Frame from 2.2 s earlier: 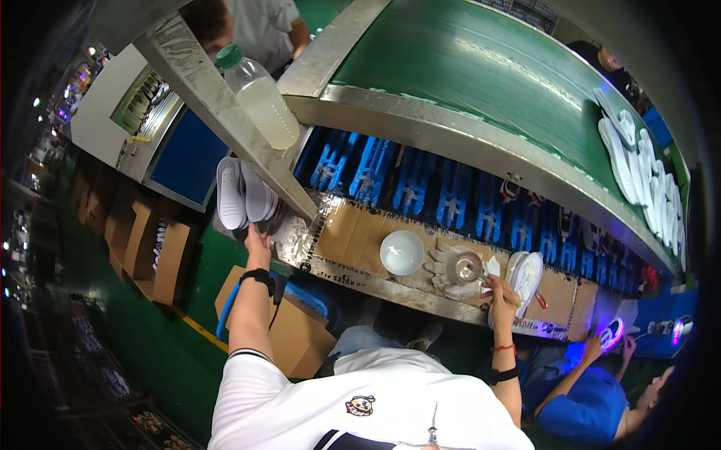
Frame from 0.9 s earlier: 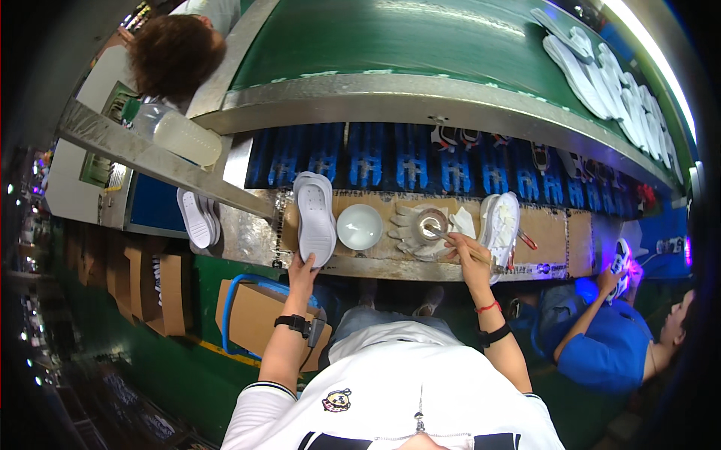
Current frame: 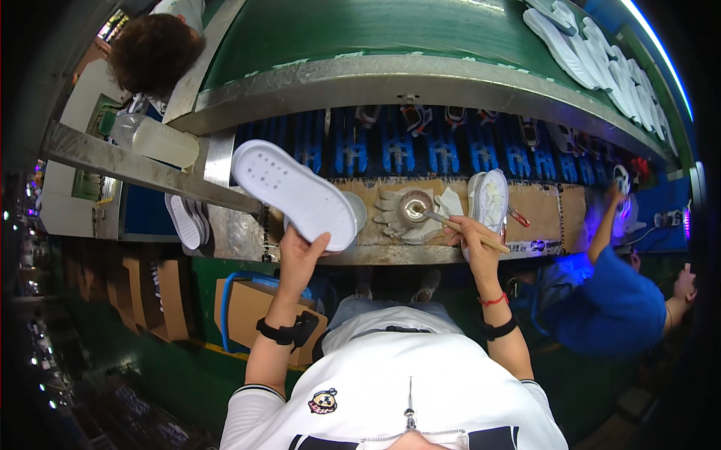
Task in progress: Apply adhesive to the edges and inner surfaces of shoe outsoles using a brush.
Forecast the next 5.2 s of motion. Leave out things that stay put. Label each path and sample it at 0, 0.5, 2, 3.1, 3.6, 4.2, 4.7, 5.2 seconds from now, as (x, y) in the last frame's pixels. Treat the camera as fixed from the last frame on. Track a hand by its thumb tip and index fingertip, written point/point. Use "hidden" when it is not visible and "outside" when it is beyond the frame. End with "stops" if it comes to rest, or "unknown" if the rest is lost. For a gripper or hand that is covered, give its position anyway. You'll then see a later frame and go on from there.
wooden-handled glue brush: (464, 231) (446, 259) (517, 264) (441, 261) (444, 263) (454, 263) (528, 253) (466, 252)
white shoe outsole: (295, 195) (345, 174) (508, 7) stops
white shoe outsole: hidden (297, 207) (297, 207) (320, 182) (349, 172) (357, 174) (466, 20) (476, 1)
left hand: (327, 236)/(316, 214) (363, 228)/(355, 208) (503, 64)/(483, 33) (342, 233)/(333, 207) (360, 232)/(351, 204) (364, 236)/(353, 204) (463, 34)/(442, 23) (266, 210)/(267, 214)
right hand: (464, 223)/(452, 220) (448, 248)/(433, 247) (529, 259)/(511, 251) (443, 252)/(427, 250) (441, 254)/(427, 253) (450, 254)/(439, 255) (550, 255)/(526, 245) (478, 242)/(458, 242)

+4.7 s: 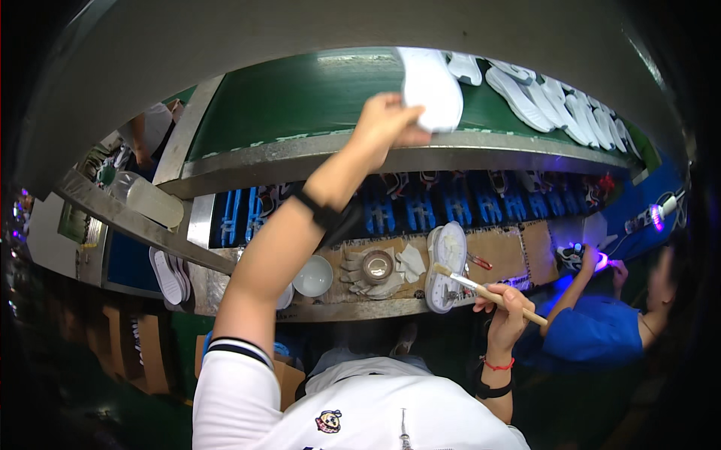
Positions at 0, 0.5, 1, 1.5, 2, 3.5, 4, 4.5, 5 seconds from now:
wooden-handled glue brush: (490, 295) (433, 301) (371, 309) (367, 306) (399, 275) (396, 297) (401, 288) (415, 286) (486, 296)
white shoe outsole: (430, 88) (441, 68) stops
white shoe outsole: (167, 277) (167, 277) (170, 267) (211, 307) (234, 270) (316, 220) (323, 216) (338, 212) (462, 108)
left hand: (421, 108)/(406, 96) (248, 269)/(249, 273) (179, 290)/(185, 292) (235, 343)/(227, 336) (245, 305)/(238, 301) (326, 276)/(317, 256) (330, 274)/(322, 252) (336, 269)/(328, 248) (442, 112)/(434, 107)
right hand: (511, 293)/(488, 288) (443, 291)/(425, 294) (374, 299)/(364, 306) (370, 295)/(359, 304) (398, 271)/(392, 270) (398, 287)/(385, 289) (404, 279)/(392, 281) (416, 276)/(405, 279) (504, 294)/(484, 288)

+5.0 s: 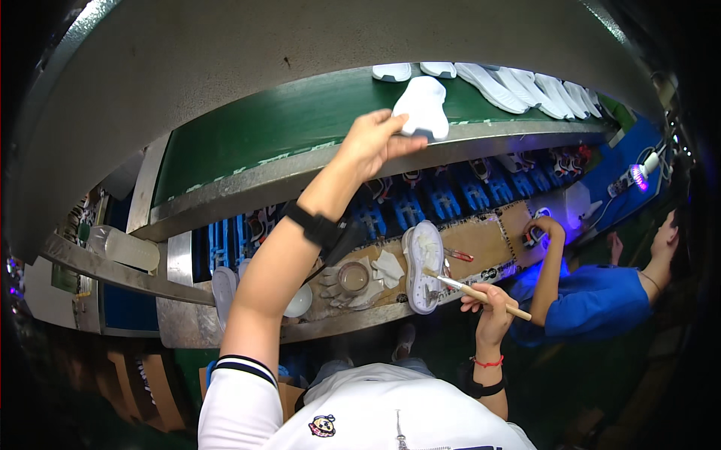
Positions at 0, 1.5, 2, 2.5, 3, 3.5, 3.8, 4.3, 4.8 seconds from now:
wooden-handled glue brush: (478, 294) (404, 303) (382, 315) (372, 316) (379, 315) (409, 304) (467, 288) (432, 301) (398, 308)
white shoe outsole: (224, 292) (225, 294) (253, 275) (279, 263) (280, 262) (302, 246) (370, 131) (379, 100) (379, 100)
left hand: (402, 118)/(395, 112) (237, 320)/(219, 317) (283, 315)/(276, 298) (303, 313)/(294, 294) (303, 314)/(294, 296) (319, 299)/(301, 275) (375, 175)/(366, 157) (268, 306)/(247, 298) (252, 317)/(248, 315)
right hand: (496, 289)/(475, 286) (415, 294)/(398, 297) (387, 302)/(373, 308) (372, 306)/(359, 312) (377, 306)/(366, 310) (417, 293)/(400, 295) (488, 286)/(467, 280) (448, 294)/(429, 292) (410, 298)/(393, 301)

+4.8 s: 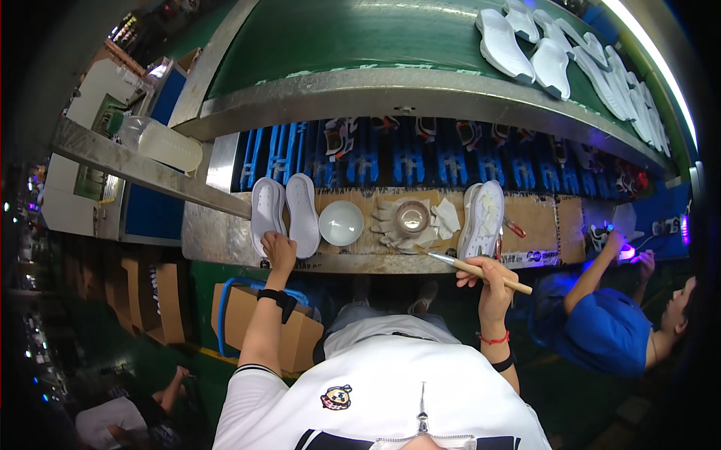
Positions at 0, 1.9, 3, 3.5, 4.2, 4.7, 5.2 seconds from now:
wooden-handled glue brush: (473, 270) (449, 271) (530, 271) (483, 267) (445, 259) (419, 256) (424, 255)
white shoe outsole: (267, 214) (358, 184) hidden (487, 3) stops
white shoe outsole: hidden (269, 208) (269, 208) (263, 209) (266, 200) (322, 171) (334, 171)
left hand: (288, 241)/(283, 239) (361, 242)/(358, 220) (516, 42)/(521, 47) (271, 234)/(246, 228) (284, 237)/(280, 220) (341, 232)/(333, 211) (347, 234)/(340, 213)
right hand: (490, 263)/(468, 261) (442, 262)/(431, 261) (549, 270)/(529, 261) (499, 259)/(476, 256) (457, 248)/(438, 250) (421, 245)/(407, 247) (424, 248)/(412, 249)

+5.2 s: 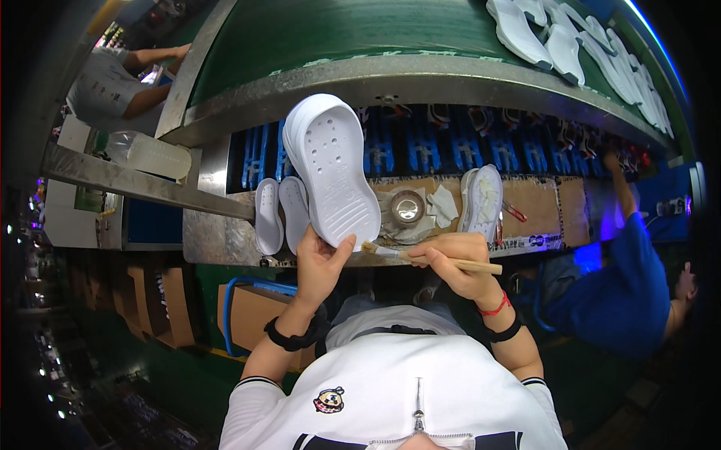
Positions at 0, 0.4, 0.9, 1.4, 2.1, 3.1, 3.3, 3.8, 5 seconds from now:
wooden-handled glue brush: (434, 259) (451, 259) (509, 247) (484, 237) (437, 225) (443, 245) (435, 248) (438, 243) (482, 251)
white shoe outsole: (295, 211) (295, 211) (295, 211) (295, 211) (295, 211) (318, 168) (332, 165) (344, 165) outside
white shoe outsole: (332, 172) (338, 175) (401, 126) (476, 23) stops
left hand: (351, 237)/(341, 215) (353, 238)/(343, 214) (408, 195)/(389, 161) (423, 155)/(418, 134) (295, 246)/(285, 242) (343, 221)/(331, 198) (354, 221)/(343, 200) (360, 224)/(349, 202) (363, 142)/(340, 118)
right hand: (434, 251)/(421, 252) (446, 249)/(434, 250) (532, 247)/(511, 240) (498, 233)/(481, 227) (425, 215)/(419, 213) (446, 230)/(432, 230) (434, 238)/(422, 238) (438, 235)/(426, 236) (494, 242)/(474, 239)

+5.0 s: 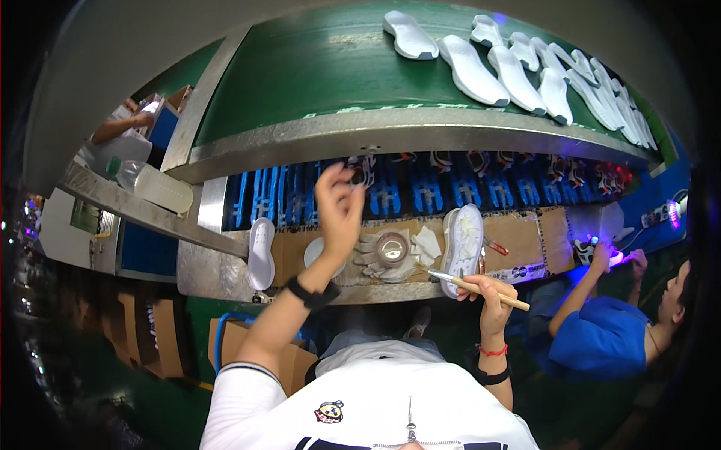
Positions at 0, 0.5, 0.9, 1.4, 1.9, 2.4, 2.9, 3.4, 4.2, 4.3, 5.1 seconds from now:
wooden-handled glue brush: (475, 289) (441, 288) (422, 287) (407, 287) (413, 284) (412, 283) (428, 278) (514, 281) (505, 281) (505, 283) (516, 291)
white shoe outsole: (261, 253) (258, 252) (266, 237) (309, 219) (322, 217) (327, 217) (351, 205) (450, 92) (441, 67) (454, 72) (502, 75)
left hand: (361, 190)/(340, 166) (252, 281)/(252, 282) (292, 274)/(284, 254) (328, 271)/(319, 253) (335, 272)/(327, 254) (340, 273)/(332, 255) (355, 261)/(345, 238) (440, 124)/(412, 91) (422, 73)/(421, 60) (435, 79)/(431, 61) (473, 70)/(477, 53)
right hand: (486, 279)/(467, 278) (451, 277)/(433, 280) (430, 277)/(413, 281) (403, 276)/(390, 278) (410, 275)/(400, 278) (413, 275)/(403, 278) (429, 269)/(419, 271) (533, 281)/(513, 271) (522, 281)/(503, 274) (521, 282)/(502, 275) (530, 291)/(513, 285)

